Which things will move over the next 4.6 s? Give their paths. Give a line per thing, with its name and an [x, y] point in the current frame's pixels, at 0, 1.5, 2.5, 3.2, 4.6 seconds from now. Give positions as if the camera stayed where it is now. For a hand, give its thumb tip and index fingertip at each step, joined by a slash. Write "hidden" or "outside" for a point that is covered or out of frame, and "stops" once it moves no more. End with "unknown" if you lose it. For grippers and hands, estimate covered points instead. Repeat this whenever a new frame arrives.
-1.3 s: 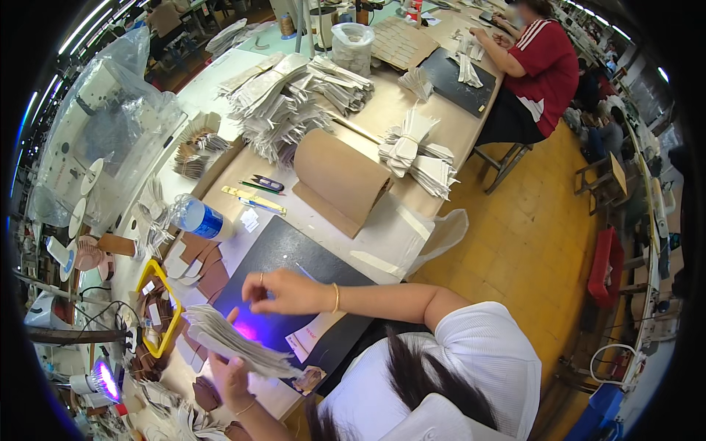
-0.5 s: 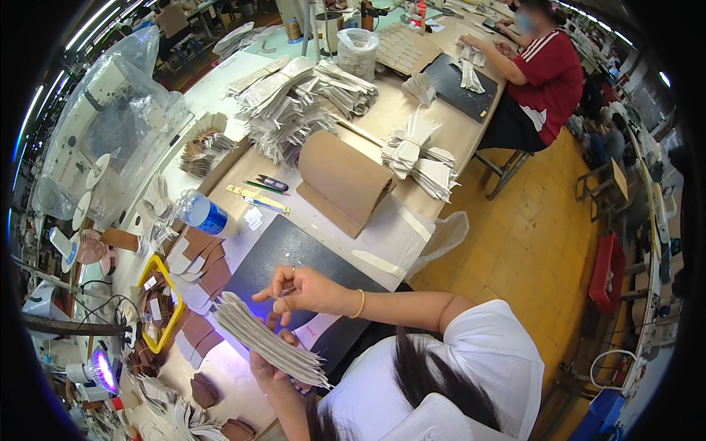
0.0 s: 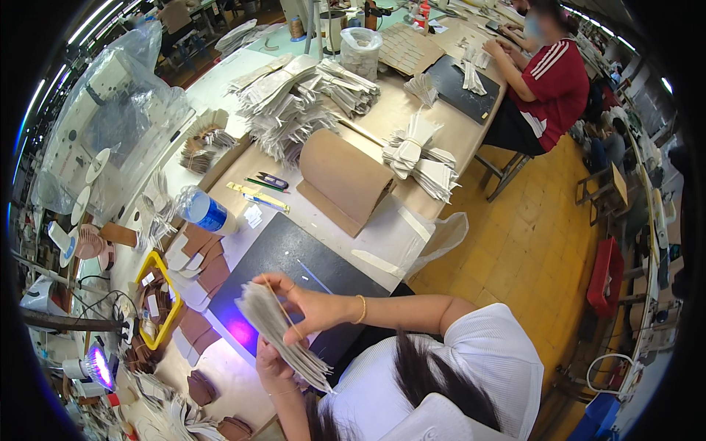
bundle of pale grey fabric pieces: [282, 335] [120, 212] [147, 213] [153, 202] [153, 202]
yellow rubber band: [282, 312] [129, 224] hidden hidden hidden
left hand: [273, 347]/[280, 314] [226, 285]/[210, 284] [251, 288]/[238, 284] [238, 280]/[235, 277] [280, 275]/[272, 257]
right hand: [285, 347]/[253, 280] [121, 209]/[124, 160] [144, 206]/[149, 190] [410, 167]/[398, 138] [414, 163]/[419, 139]

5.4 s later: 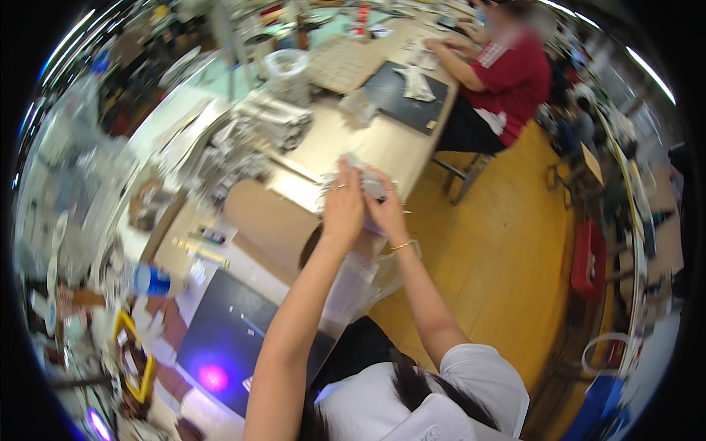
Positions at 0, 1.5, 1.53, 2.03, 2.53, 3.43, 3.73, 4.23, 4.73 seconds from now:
stack of beige fabric pieces with shiny white backs: [359, 183] [226, 365] [225, 366] [236, 375] [246, 382] [239, 374] [230, 375] [228, 377] [224, 394]
yellow rubber band: hidden [217, 359] [216, 360] [236, 376] [268, 288] [244, 285] stops
left hand: [355, 195]/[350, 169] [215, 366]/[218, 335] [213, 365]/[217, 336] [227, 388]/[234, 361] [248, 395]/[256, 368] [250, 377]/[237, 351] [246, 380]/[230, 352] [260, 388]/[232, 365] [263, 394]/[215, 375]
right hand: [360, 192]/[370, 168] [235, 361]/[230, 354] [235, 363]/[231, 356] [242, 374]/[243, 367] [281, 278]/[287, 280] [245, 356]/[246, 344] [252, 366]/[262, 351] [229, 372]/[197, 328] [258, 396]/[219, 376]

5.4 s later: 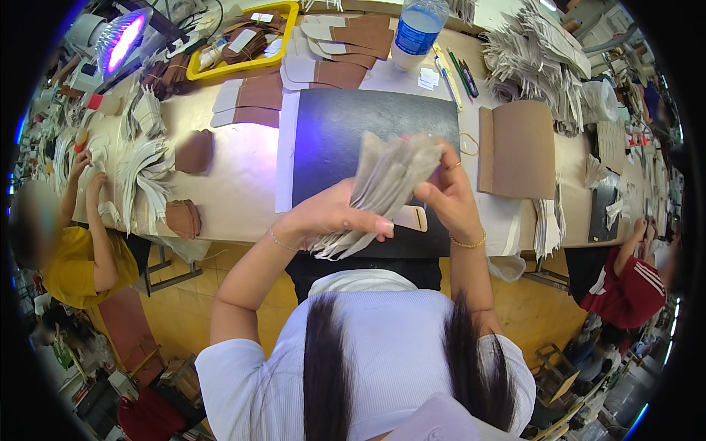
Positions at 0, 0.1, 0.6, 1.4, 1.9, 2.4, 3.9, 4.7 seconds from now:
stack of beige fabric pieces with shiny white backs: [377, 193] [374, 185] [371, 182] [347, 179] [327, 173] [239, 179] [313, 206] [321, 190]
left hand: [390, 228]/[398, 196] [386, 222]/[393, 195] [370, 209]/[391, 193] [354, 200]/[359, 162] [340, 188]/[350, 165] [249, 184]/[266, 166] [323, 214]/[336, 207] [317, 196]/[341, 194]
right hand: [419, 190]/[416, 136] [414, 188]/[430, 125] [409, 228]/[426, 210] [383, 176]/[395, 165] [379, 176]/[388, 160] [404, 112]/[404, 95] [459, 164]/[468, 142] [354, 195]/[359, 171]

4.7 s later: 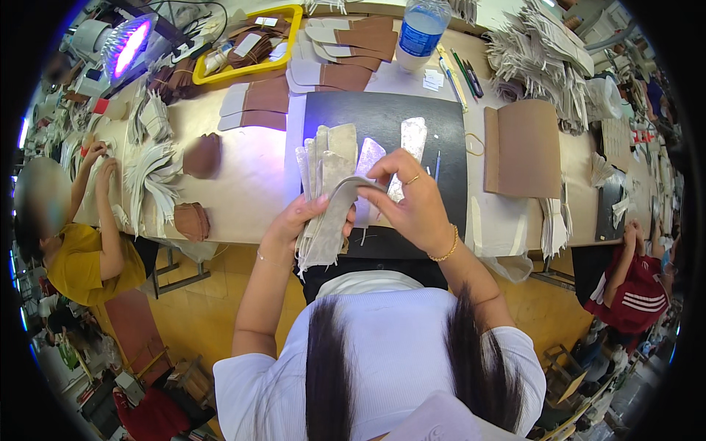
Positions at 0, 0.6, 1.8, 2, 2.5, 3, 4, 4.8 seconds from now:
stack of beige fabric pieces with shiny white backs: [328, 193] [313, 186] [314, 200] [308, 194] [330, 201] [316, 193] [263, 186] [311, 179]
left hand: [324, 198]/[347, 196] [324, 209]/[339, 191] [322, 218]/[340, 204] [313, 210]/[338, 199] [337, 209]/[348, 185] [307, 181]/[347, 193] [250, 166]/[291, 177] [331, 191]/[331, 171]
right hand: [360, 197]/[364, 173] [421, 138]/[425, 115] [340, 181]/[342, 133] [371, 220]/[375, 199] [363, 196]/[373, 184] [437, 139]/[446, 124] [381, 162]/[391, 154] [432, 205]/[448, 194]

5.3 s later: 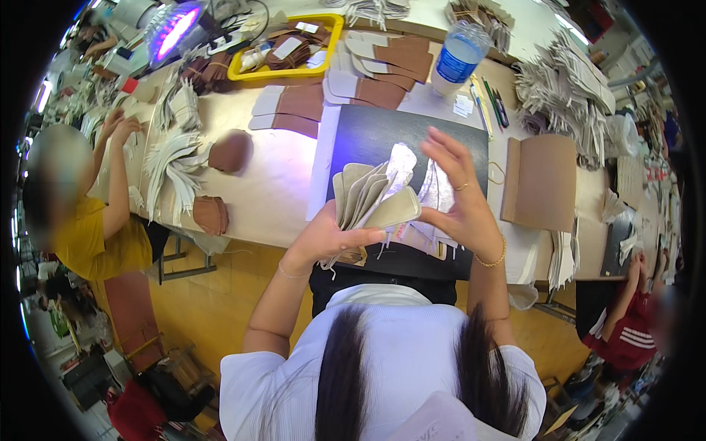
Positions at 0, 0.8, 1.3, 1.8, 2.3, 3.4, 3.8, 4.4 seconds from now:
stack of beige fabric pieces with shiny white backs: [366, 204] [374, 218] [371, 220] [363, 212] [267, 184] [339, 207] [394, 185] [383, 191]
left hand: [383, 234]/[376, 189] [377, 265]/[394, 215] [362, 243]/[386, 219] [344, 223]/[372, 220] [264, 175]/[307, 184] [353, 198]/[373, 200] [407, 192]/[383, 154] [395, 200]/[371, 170]
right hand: [410, 213]/[418, 146] [398, 240]/[405, 223] [400, 260]/[390, 248] [393, 244]/[377, 229] [420, 234]/[419, 199] [501, 220]/[507, 199] [457, 174]/[466, 149] [459, 391]/[450, 380]

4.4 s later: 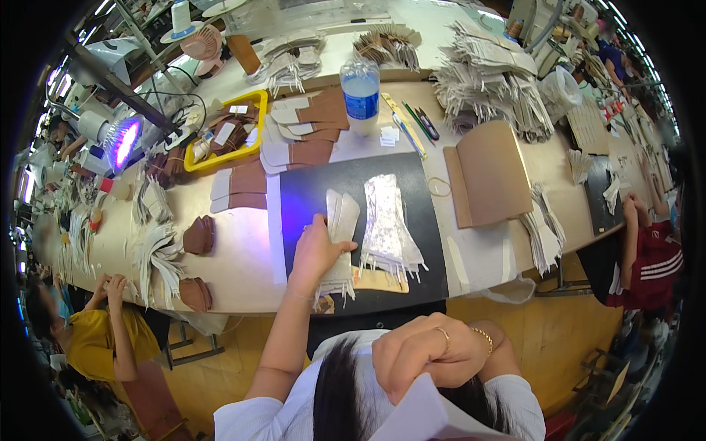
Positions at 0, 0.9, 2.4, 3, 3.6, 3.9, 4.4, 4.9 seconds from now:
stack of beige fabric pieces with shiny white backs: [340, 240] [325, 202] [334, 224] [326, 235] [330, 237] [331, 243] [314, 207] [326, 194]
thin blue pen: hidden hidden [349, 204] [349, 204] [349, 204] [349, 204] [349, 204] [351, 232]
left hand: [353, 245]/[324, 224] [324, 222]/[311, 205] [319, 243]/[316, 217] [308, 252]/[301, 233] [317, 254]/[307, 230] [316, 256]/[311, 235] [301, 222]/[279, 206] [332, 206]/[317, 185]
right hand: [409, 405]/[397, 396] [391, 201]/[384, 169] [355, 223]/[342, 196] [361, 234]/[351, 216] [353, 238]/[342, 218] [356, 243]/[347, 226] [328, 181]/[331, 165] [363, 215]/[361, 210]

